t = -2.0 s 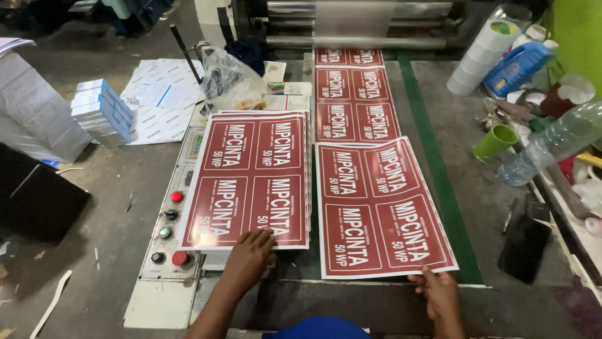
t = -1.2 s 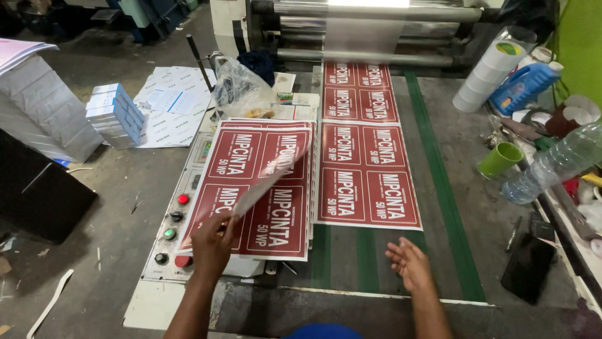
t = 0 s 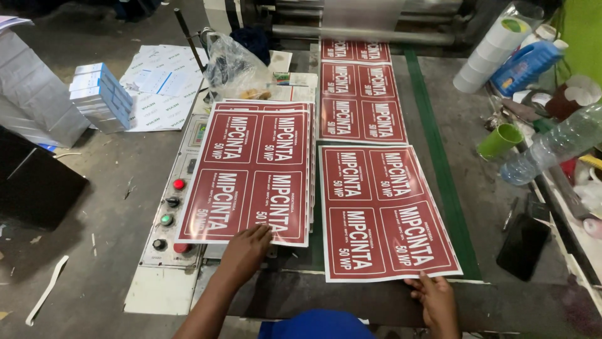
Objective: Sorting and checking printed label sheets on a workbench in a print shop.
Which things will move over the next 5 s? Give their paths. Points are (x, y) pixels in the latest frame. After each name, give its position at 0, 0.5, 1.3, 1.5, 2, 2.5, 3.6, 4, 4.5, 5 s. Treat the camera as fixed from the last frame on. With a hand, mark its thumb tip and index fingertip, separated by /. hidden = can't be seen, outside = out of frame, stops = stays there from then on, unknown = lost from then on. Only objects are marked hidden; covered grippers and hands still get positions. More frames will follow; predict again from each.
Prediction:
red printed label sheet: (381, 209) (367, 174) (353, 52) (353, 52) (353, 52) (353, 52) (353, 52) (353, 52) (353, 52) hidden
red printed label sheet: (251, 171) (254, 173) (273, 193) (290, 205) (372, 208) (378, 195) (362, 73) stops
red printed label sheet: hidden hidden (197, 202) (197, 202) (197, 202) (252, 180) (288, 193) (319, 206) (366, 198) (376, 155)
red printed label sheet: hidden hidden hidden hidden hidden hidden (217, 178) (217, 178) (234, 173) (256, 167)
left hand: (265, 246)/(269, 230) (264, 235)/(263, 230) (316, 259)/(318, 245) (331, 272)/(332, 258) (273, 248)/(273, 234) (266, 237)/(264, 230) (329, 258)/(329, 241) (292, 249)/(291, 235) (262, 240)/(267, 227) (263, 223)/(257, 221)
right hand: (422, 271)/(419, 270) (401, 229)/(397, 227) (337, 260)/(329, 250) (346, 256)/(342, 249) (415, 269)/(416, 262) (416, 252)/(416, 251) (340, 251)/(333, 247) (388, 263)/(386, 260) (415, 250)/(413, 248) (400, 205)/(396, 203)

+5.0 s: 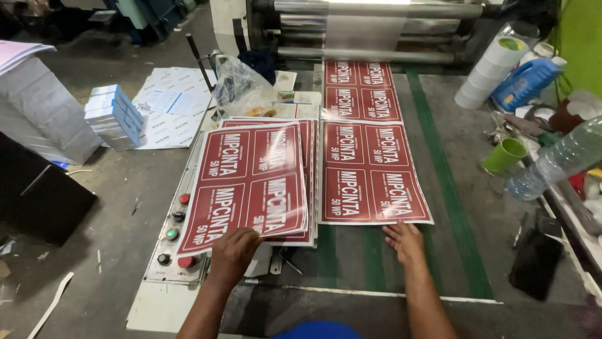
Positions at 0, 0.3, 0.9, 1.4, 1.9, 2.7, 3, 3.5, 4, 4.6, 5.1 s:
red printed label sheet: (370, 170) (367, 99) (367, 99) (367, 99) (367, 99) (367, 99) (367, 99) (367, 99) hidden hidden hidden
red printed label sheet: (249, 184) (254, 187) (308, 185) (369, 205) (379, 185) (360, 83) stops
red printed label sheet: hidden hidden (223, 207) (262, 191) (261, 195) (255, 208) (261, 234) (369, 208) (385, 181) (352, 101) (352, 101)
red printed label sheet: hidden hidden hidden hidden hidden hidden (205, 234) (244, 188) (273, 193) (306, 209) (375, 220)
left hand: (261, 238)/(255, 236) (260, 237)/(255, 238) (329, 265)/(329, 251) (303, 259)/(296, 240) (277, 256)/(278, 248) (301, 267)/(307, 247) (327, 294)/(325, 278) (270, 260)/(272, 243) (279, 257)/(280, 247) (317, 282)/(322, 263) (296, 255)/(286, 232)
right hand: (400, 220)/(397, 218) (392, 247)/(391, 238) (335, 267)/(327, 257) (414, 270)/(411, 260) (407, 241)/(403, 240) (352, 267)/(348, 256) (353, 272)/(347, 264) (419, 266)/(418, 257) (407, 232)/(403, 229) (357, 272)/(350, 262) (413, 287)/(410, 286)

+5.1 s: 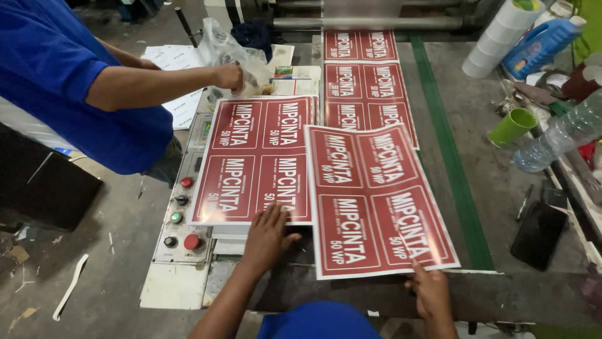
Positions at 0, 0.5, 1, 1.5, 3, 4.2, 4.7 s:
red printed label sheet: (372, 196) (374, 188) (342, 55) stops
red printed label sheet: (256, 158) (253, 157) (238, 166) (293, 192) (348, 49) stops
red printed label sheet: hidden hidden hidden (225, 160) (252, 160) (359, 198) (375, 203)
left hand: (297, 233)/(286, 211) (274, 223)/(274, 217) (286, 234)/(284, 226) (328, 258)/(327, 244) (261, 212)/(257, 211) (290, 247)/(284, 226) (266, 229)/(264, 222)
right hand: (414, 261)/(411, 260) (411, 247)/(408, 247) (396, 238)/(392, 232) (371, 250)/(366, 246) (420, 247)/(424, 239) (423, 270)/(416, 254) (428, 270)/(428, 261)

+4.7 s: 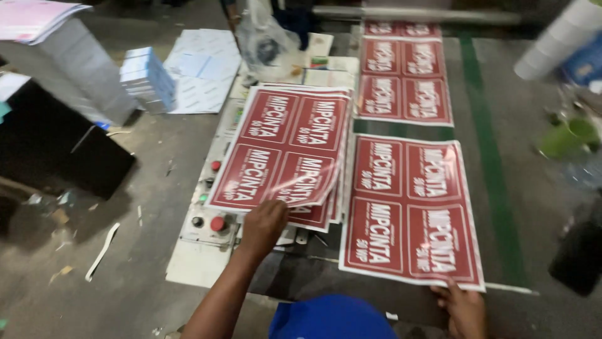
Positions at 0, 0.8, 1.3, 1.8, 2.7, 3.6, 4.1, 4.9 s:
red printed label sheet: (407, 205) (409, 127) (409, 127) (409, 127) (409, 127) (409, 127) (409, 127) hidden
red printed label sheet: (284, 149) (284, 157) (315, 179) (411, 191) (401, 87) stops
red printed label sheet: hidden hidden (237, 198) (290, 177) (273, 172) (385, 190) (411, 200) (398, 58)
left hand: (289, 218)/(287, 211) (284, 213)/(283, 206) (345, 255)/(343, 242) (289, 222)/(271, 202) (284, 228)/(283, 221) (308, 224)/(301, 199) (293, 216)/(297, 210) (311, 219)/(312, 213)
right hand: (451, 280)/(452, 271) (426, 223)/(425, 217) (368, 242)/(364, 237) (461, 268)/(461, 263) (435, 231)/(434, 228) (450, 272)/(447, 266) (461, 284)/(459, 277) (405, 250)/(402, 241)

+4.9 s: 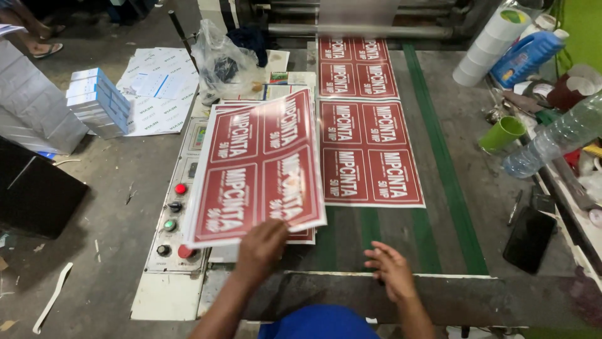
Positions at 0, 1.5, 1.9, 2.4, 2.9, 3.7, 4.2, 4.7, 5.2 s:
red printed label sheet: (257, 168) (370, 181) (352, 57) stops
red printed label sheet: (296, 235) (250, 173) (263, 188) (291, 199) (377, 207) (364, 52) stops
red printed label sheet: hidden hidden (244, 118) (244, 118) (244, 118) (252, 167) (250, 169) (245, 167) (297, 187)
left hand: (286, 233)/(287, 227) (256, 229)/(257, 221) (289, 250)/(289, 240) (309, 250)/(307, 239) (275, 237)/(273, 218) (246, 208)/(245, 203) (263, 239)/(265, 225) (240, 201)/(239, 196) (332, 262)/(332, 248)
right hand: (379, 251)/(374, 243) (418, 236)/(417, 234) (376, 254)/(373, 248) (369, 255)/(364, 250) (441, 278)/(439, 277) (422, 249)/(421, 243) (392, 254)/(389, 245) (357, 252)/(352, 241) (350, 248)/(346, 245)

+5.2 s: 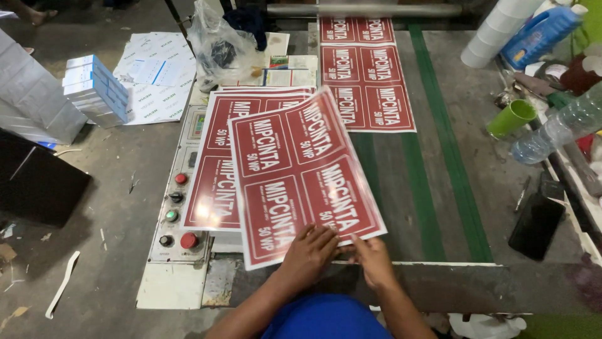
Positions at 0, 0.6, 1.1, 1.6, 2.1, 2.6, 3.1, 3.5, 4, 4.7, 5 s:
red printed label sheet: (299, 177) (389, 167) (376, 130) (373, 38) (373, 38) (373, 38) (373, 38) (373, 38) (373, 38) (373, 38) hidden
red printed label sheet: (216, 160) (256, 153) (256, 153) (281, 168) (351, 168) (385, 171) (376, 138) (380, 100) stops
red printed label sheet: hidden hidden hidden (214, 205) (258, 176) (257, 167) (254, 167) (283, 177) (351, 182) (376, 166) (373, 152)
red printed label sheet: hidden hidden hidden (200, 167) (200, 167) (200, 167) (200, 167) (200, 167) (200, 167) (256, 153) (254, 153)
left hand: (336, 251)/(336, 237) (271, 231)/(274, 219) (265, 217)/(264, 210) (320, 238)/(322, 225) (294, 226)/(282, 212) (276, 241)/(276, 224) (261, 223)/(260, 214) (314, 245)/(319, 227) (296, 229)/(286, 210) (271, 208)/(267, 204) (276, 215)/(273, 213)
right hand: (354, 236)/(349, 233) (427, 228)/(425, 226) (406, 179)/(403, 180) (350, 234)/(343, 226) (405, 231)/(402, 230) (431, 229)/(429, 227) (415, 192)/(409, 192) (354, 240)/(348, 234) (409, 243)/(407, 240) (420, 221)/(418, 219) (414, 223)/(411, 218)

